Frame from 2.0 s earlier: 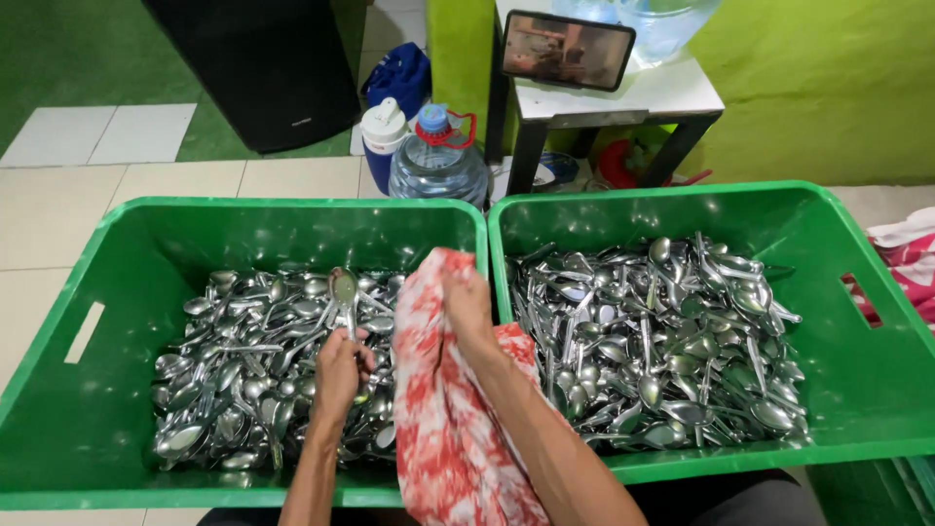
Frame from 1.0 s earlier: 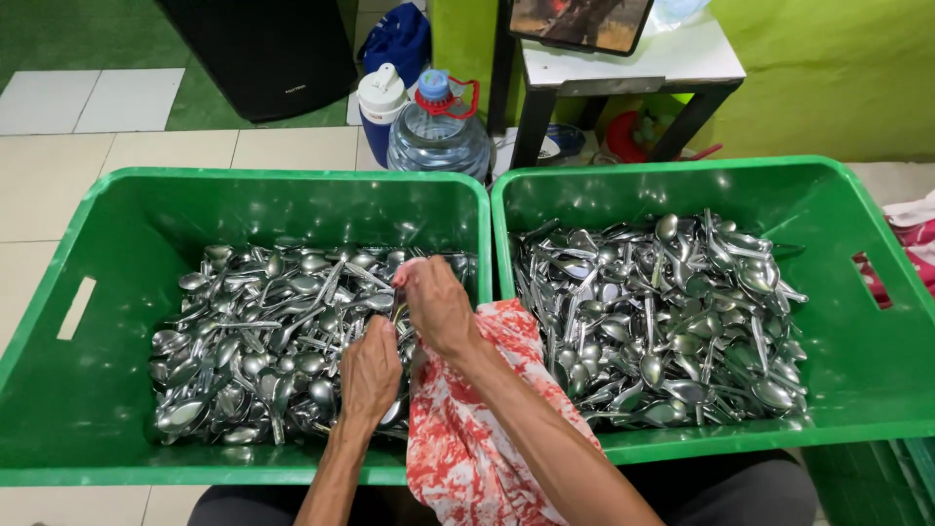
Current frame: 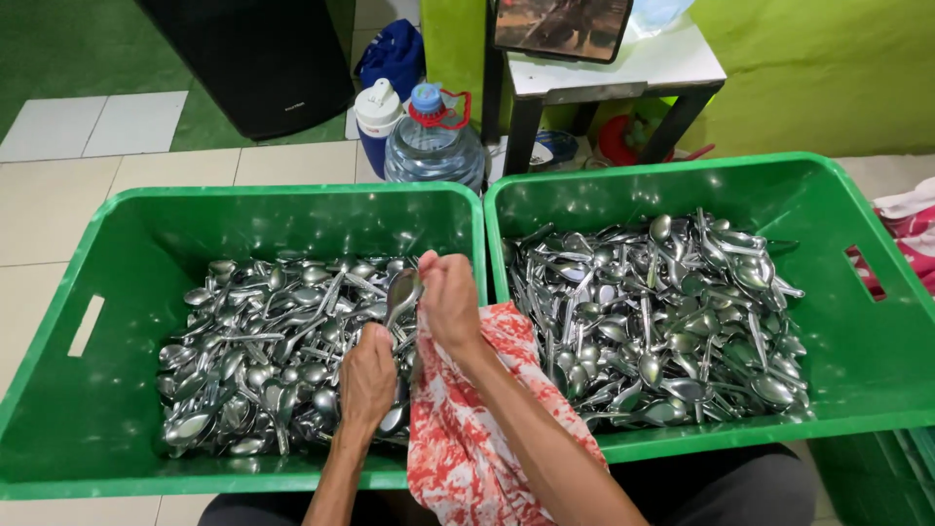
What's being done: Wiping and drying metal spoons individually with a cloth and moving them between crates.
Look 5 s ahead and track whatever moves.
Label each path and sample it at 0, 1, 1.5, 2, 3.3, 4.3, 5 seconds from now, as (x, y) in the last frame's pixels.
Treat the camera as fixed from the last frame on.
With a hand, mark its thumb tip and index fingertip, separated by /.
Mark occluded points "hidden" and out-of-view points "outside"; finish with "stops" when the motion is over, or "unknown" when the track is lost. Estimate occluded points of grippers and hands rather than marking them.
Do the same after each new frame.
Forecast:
red and white patterned cloth: (467, 412) (461, 400) (480, 410) (472, 402) (475, 401) (485, 399) (465, 403)
metal spoon: (397, 304) (398, 295) (421, 297) (398, 288) (361, 303) (351, 319) (368, 316)
left hand: (380, 333)/(387, 348) (387, 328)/(404, 345) (448, 367)/(442, 387) (390, 275)/(394, 265) (340, 288)/(373, 276) (345, 290)/(353, 295) (347, 295)/(350, 284)
right hand: (440, 270)/(428, 272) (414, 290)/(406, 294) (421, 283)/(411, 284) (394, 311)/(391, 316) (374, 353)/(367, 347) (379, 371)/(363, 350) (390, 305)/(381, 328)

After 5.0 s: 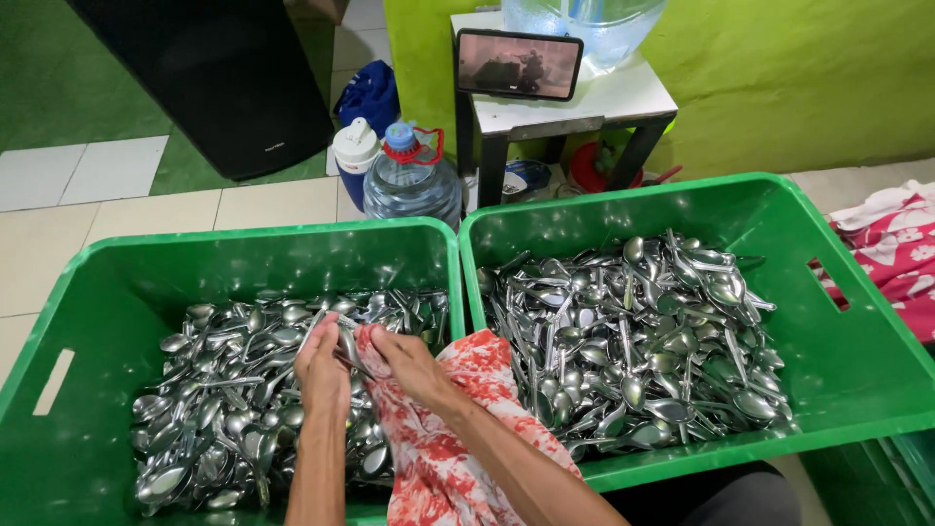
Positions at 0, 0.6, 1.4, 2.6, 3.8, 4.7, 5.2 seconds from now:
metal spoon: (351, 348) (350, 343) (379, 323) (355, 345) (337, 355) (342, 348) (369, 339)
left hand: (330, 327)/(333, 316) (334, 321)/(358, 318) (371, 319)/(385, 310) (335, 322)/(366, 318) (308, 332)/(301, 324) (328, 320)/(335, 319) (382, 347)/(401, 344)
right hand: (372, 336)/(363, 359) (362, 370)/(372, 379) (376, 353)/(375, 351) (374, 377)/(388, 391) (379, 355)/(387, 367) (358, 395)/(378, 401) (377, 354)/(375, 350)

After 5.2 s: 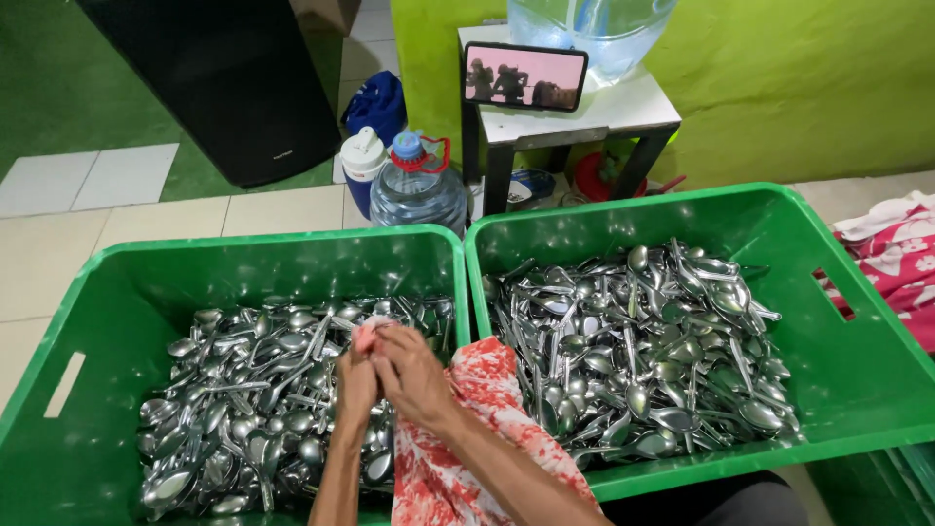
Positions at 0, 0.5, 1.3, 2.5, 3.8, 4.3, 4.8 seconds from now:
red and white patterned cloth: (460, 435) (453, 428) (446, 435) (444, 427) (453, 443) (450, 432) (479, 408)
metal spoon: (368, 345) (313, 345) hidden hidden hidden hidden hidden
metal spoon: hidden hidden hidden (336, 346) (384, 350) (384, 346) (393, 331)
left hand: (381, 352)/(399, 350) (300, 333)/(321, 346) (306, 340)/(305, 337) (335, 344)/(342, 359) (375, 369)/(377, 379) (386, 373)/(337, 331) (489, 472)/(460, 428)
right hand: (376, 359)/(374, 356) (383, 357)/(379, 359) (393, 358)/(395, 360) (391, 336)/(392, 350) (399, 319)/(379, 307) (404, 325)/(405, 342) (402, 308)/(411, 327)

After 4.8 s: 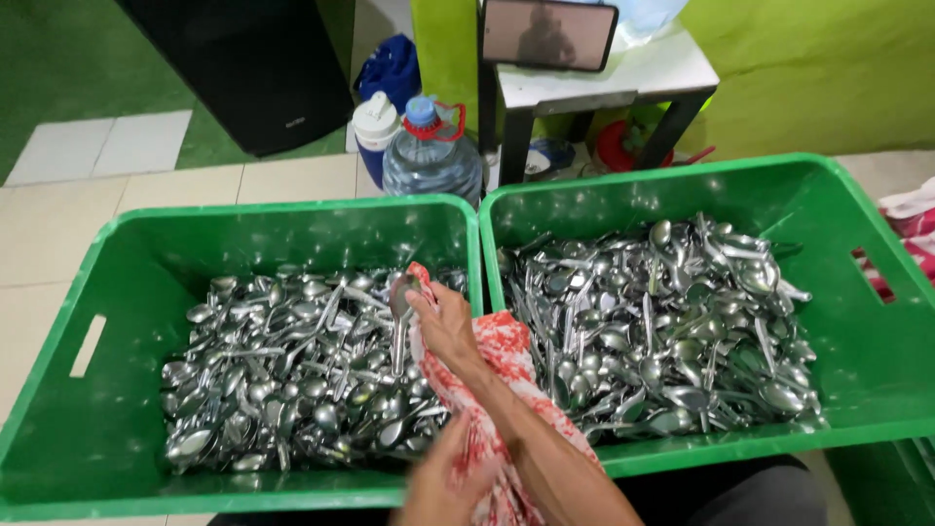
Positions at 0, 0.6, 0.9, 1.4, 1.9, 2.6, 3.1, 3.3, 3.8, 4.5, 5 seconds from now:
red and white patterned cloth: (488, 394) (473, 420) (477, 421) (475, 426) (469, 427) (475, 421) (456, 427) (462, 429) (465, 431) (458, 431) (467, 435)
metal spoon: (402, 314) (373, 346) (376, 350) (370, 344) (372, 339) (331, 341) (352, 323) (352, 323) (326, 333) (349, 339) (362, 325)
left hand: (496, 459)/(468, 414) (340, 307)/(375, 314) (351, 310)/(375, 309) (342, 311)/(375, 296) (353, 309)/(389, 301) (308, 319)/(327, 317) (315, 321)/(313, 315) (315, 320)/(307, 312) (337, 322)/(323, 314) (304, 312)/(346, 289) (333, 307)/(378, 294)
right hand: (411, 292)/(421, 311) (386, 325)/(394, 352) (384, 337)/(392, 342) (378, 364)/(373, 361) (373, 345)/(365, 338) (371, 392)/(364, 391) (401, 328)/(401, 326) (397, 325)/(392, 312) (353, 358)/(345, 337) (371, 375)/(379, 378) (371, 361)/(370, 359)

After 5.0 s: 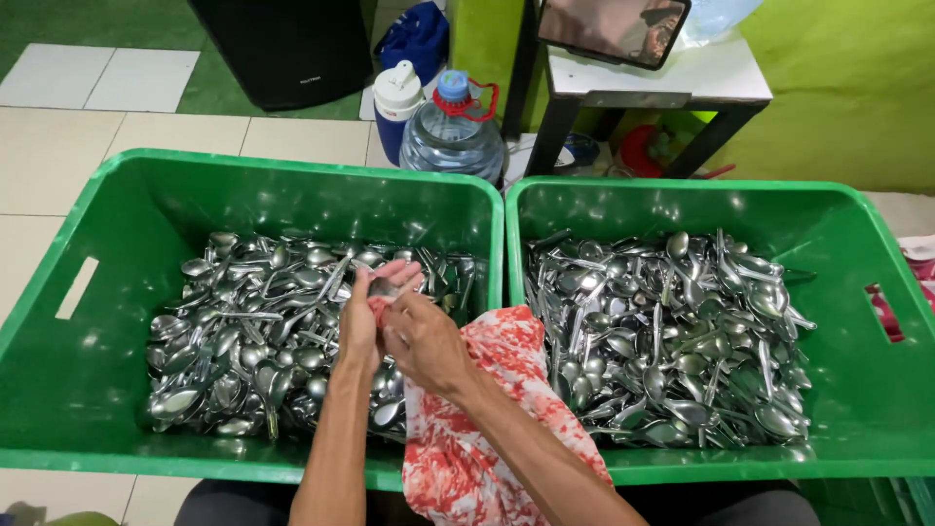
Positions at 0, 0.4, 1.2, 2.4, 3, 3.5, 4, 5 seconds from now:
red and white patterned cloth: (476, 415) (468, 414) (480, 405) (461, 397) (467, 405) (458, 402) (458, 406) (467, 393)
metal spoon: (383, 292) (385, 301) (362, 307) (410, 283) (371, 274) hidden hidden hidden
left hand: (356, 269)/(401, 263) (371, 273)/(407, 279) (354, 289)/(345, 283) (405, 303)/(408, 328) (369, 306)/(381, 312) (392, 305)/(400, 305) (382, 346)/(391, 339) (329, 313)/(330, 306)
right hand: (387, 330)/(386, 327) (395, 309)/(392, 315) (419, 307)/(416, 290) (431, 299)/(419, 291) (415, 312)/(414, 308) (403, 322)/(409, 318) (405, 301)/(414, 296) (425, 289)/(421, 302)

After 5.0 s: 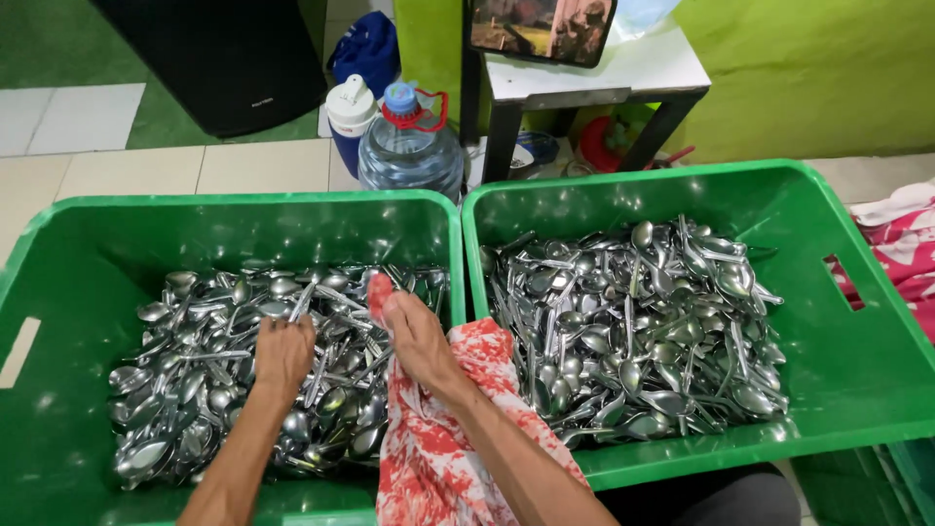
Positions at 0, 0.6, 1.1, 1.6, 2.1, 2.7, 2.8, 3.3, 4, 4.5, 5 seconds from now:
red and white patterned cloth: (443, 415) (454, 434) (450, 426) (453, 427) (447, 433) (439, 412) (437, 416) (440, 429) (433, 421) (446, 425) (444, 424)
metal spoon: hidden (354, 318) (364, 335) (361, 315) (360, 327) (364, 302) (375, 307) (369, 308) (387, 310) (352, 343) (347, 345)
left hand: (298, 343)/(299, 336) (348, 329)/(357, 341) (356, 341)/(362, 356) (340, 335)/(360, 350) (356, 344)/(367, 355) (348, 337)/(364, 351) (359, 337)/(373, 350) (388, 345)/(389, 369) (387, 346)/(395, 354) (340, 313)/(371, 306) (327, 317)/(361, 307)
right hand: (388, 312)/(386, 325) (367, 307)/(370, 306) (373, 316)/(378, 317) (401, 300)/(405, 297) (368, 307)/(361, 310) (419, 292)/(412, 292) (411, 301)/(407, 305) (376, 317)/(372, 312) (403, 302)/(397, 321) (357, 348)/(364, 359) (354, 356)/(363, 367)

